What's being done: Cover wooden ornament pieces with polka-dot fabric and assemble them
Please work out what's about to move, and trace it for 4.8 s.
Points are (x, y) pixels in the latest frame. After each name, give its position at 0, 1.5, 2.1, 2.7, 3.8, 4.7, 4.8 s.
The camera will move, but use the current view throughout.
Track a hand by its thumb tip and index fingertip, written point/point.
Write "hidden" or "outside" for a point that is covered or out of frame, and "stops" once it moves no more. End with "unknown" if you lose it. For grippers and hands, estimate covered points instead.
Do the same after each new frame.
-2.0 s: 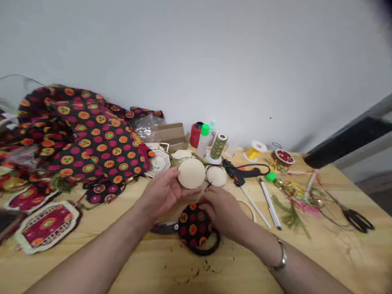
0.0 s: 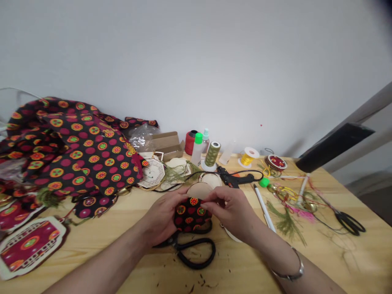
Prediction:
polka-dot fabric circle: (192, 215) (198, 206) (199, 208) (199, 211) (202, 216) (200, 198) (200, 199)
left hand: (192, 198)/(203, 186) (196, 205)/(206, 197) (196, 204)/(205, 197) (196, 203)/(206, 198) (199, 205)/(207, 198) (192, 191)/(198, 188) (192, 191)/(198, 191)
right hand: (204, 205)/(203, 209) (210, 195)/(207, 196) (209, 195)/(209, 196) (204, 196)/(203, 193) (205, 200)/(207, 203) (204, 188)/(207, 195) (204, 189)/(210, 196)

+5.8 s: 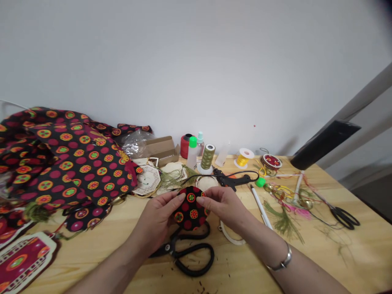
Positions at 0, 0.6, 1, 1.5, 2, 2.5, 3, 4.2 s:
polka-dot fabric circle: (191, 208) (195, 210) (193, 213) (193, 215) (192, 201) (186, 192) stops
left hand: (188, 196)/(191, 194) (190, 208)/(194, 207) (193, 209)/(201, 204) (194, 210)/(202, 205) (187, 203)/(194, 198) (180, 194)/(186, 191) (180, 194)/(185, 192) (181, 194)/(187, 189)
right hand: (197, 198)/(200, 205) (202, 192)/(203, 199) (199, 207)/(195, 206) (198, 205)/(198, 210) (222, 185)/(218, 192) (202, 239)/(189, 246) (201, 196)/(201, 198) (202, 206)/(214, 216)

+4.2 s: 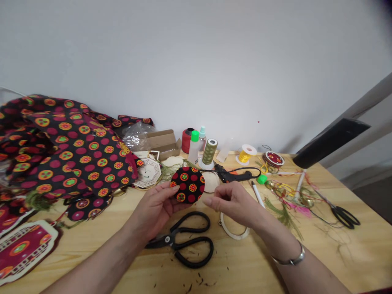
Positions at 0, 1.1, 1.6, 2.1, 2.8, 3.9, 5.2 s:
polka-dot fabric circle: (187, 185) (194, 189) (195, 190) (190, 205) (193, 219) (188, 205) (189, 209)
left hand: (181, 187)/(188, 183) (192, 198)/(195, 198) (193, 197)/(196, 196) (189, 191)/(191, 191) (194, 200)/(194, 204) (189, 191)/(189, 191) (195, 199)/(196, 196)
right hand: (202, 200)/(215, 211) (199, 192)/(204, 197) (199, 191)/(203, 195) (196, 205)/(201, 209) (196, 204)/(198, 210) (193, 202)/(199, 204) (198, 207)/(203, 213)

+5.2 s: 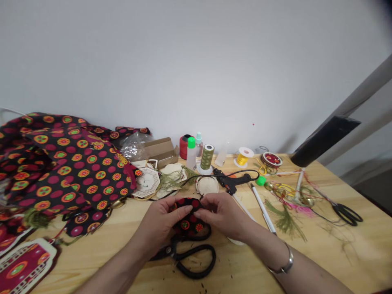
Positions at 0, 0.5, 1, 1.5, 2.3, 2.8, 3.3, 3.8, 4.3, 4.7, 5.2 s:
polka-dot fabric circle: (189, 217) (187, 211) (190, 211) (192, 220) (193, 221) (195, 222) (195, 224) (189, 214) (191, 218) (191, 217) (191, 203)
left hand: (194, 207)/(195, 203) (190, 200)/(191, 198) (193, 204)/(194, 204) (193, 207)/(195, 201) (189, 201)/(193, 203) (191, 202)/(195, 203) (193, 205)/(197, 206) (187, 197)/(189, 199) (193, 207)/(195, 204) (192, 205)/(195, 204) (189, 200)/(193, 198)
right hand: (198, 214)/(203, 220) (196, 208)/(201, 214) (197, 205)/(202, 210) (196, 207)/(202, 212) (197, 208)/(203, 213) (196, 203)/(202, 212) (197, 205)/(202, 213) (196, 206)/(202, 215) (196, 210)/(203, 218) (195, 206)/(205, 216) (197, 204)/(204, 214)

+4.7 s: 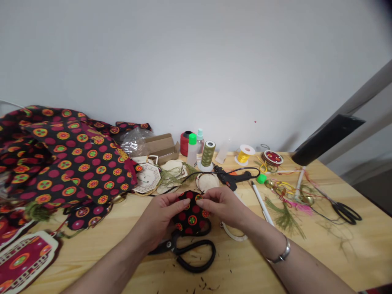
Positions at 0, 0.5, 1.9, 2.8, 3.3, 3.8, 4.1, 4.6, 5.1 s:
polka-dot fabric circle: (192, 213) (191, 199) (193, 193) (192, 201) (191, 206) (195, 202) (195, 195) (194, 196) (191, 197)
left hand: (193, 201)/(195, 200) (189, 196)/(193, 194) (194, 204)/(195, 198) (189, 196)/(192, 192) (192, 200)/(193, 196) (194, 203)/(196, 192) stops
right hand: (196, 202)/(205, 212) (198, 200)/(205, 210) (199, 191)/(200, 199) (197, 199)/(201, 207) (197, 198)/(201, 207) (200, 189)/(204, 198) (203, 185)/(205, 194) stops

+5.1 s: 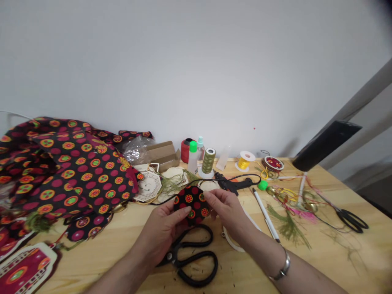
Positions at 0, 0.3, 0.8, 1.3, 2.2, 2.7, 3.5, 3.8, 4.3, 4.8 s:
polka-dot fabric circle: (192, 206) (177, 193) (173, 190) (188, 202) stops
large black-handled scissors: (181, 258) (181, 258) (179, 268) (231, 197) (222, 202) stops
left hand: (193, 208)/(195, 200) (178, 195)/(179, 189) (173, 192)/(174, 186) (187, 203)/(189, 197) (189, 206)/(191, 201) stops
right hand: (203, 191)/(205, 204) (196, 239)/(198, 238) (202, 267)/(194, 254) (226, 211)/(220, 191) (214, 220)/(218, 202) (215, 219)/(221, 205) (215, 217)/(226, 208) (219, 214)/(228, 207) stops

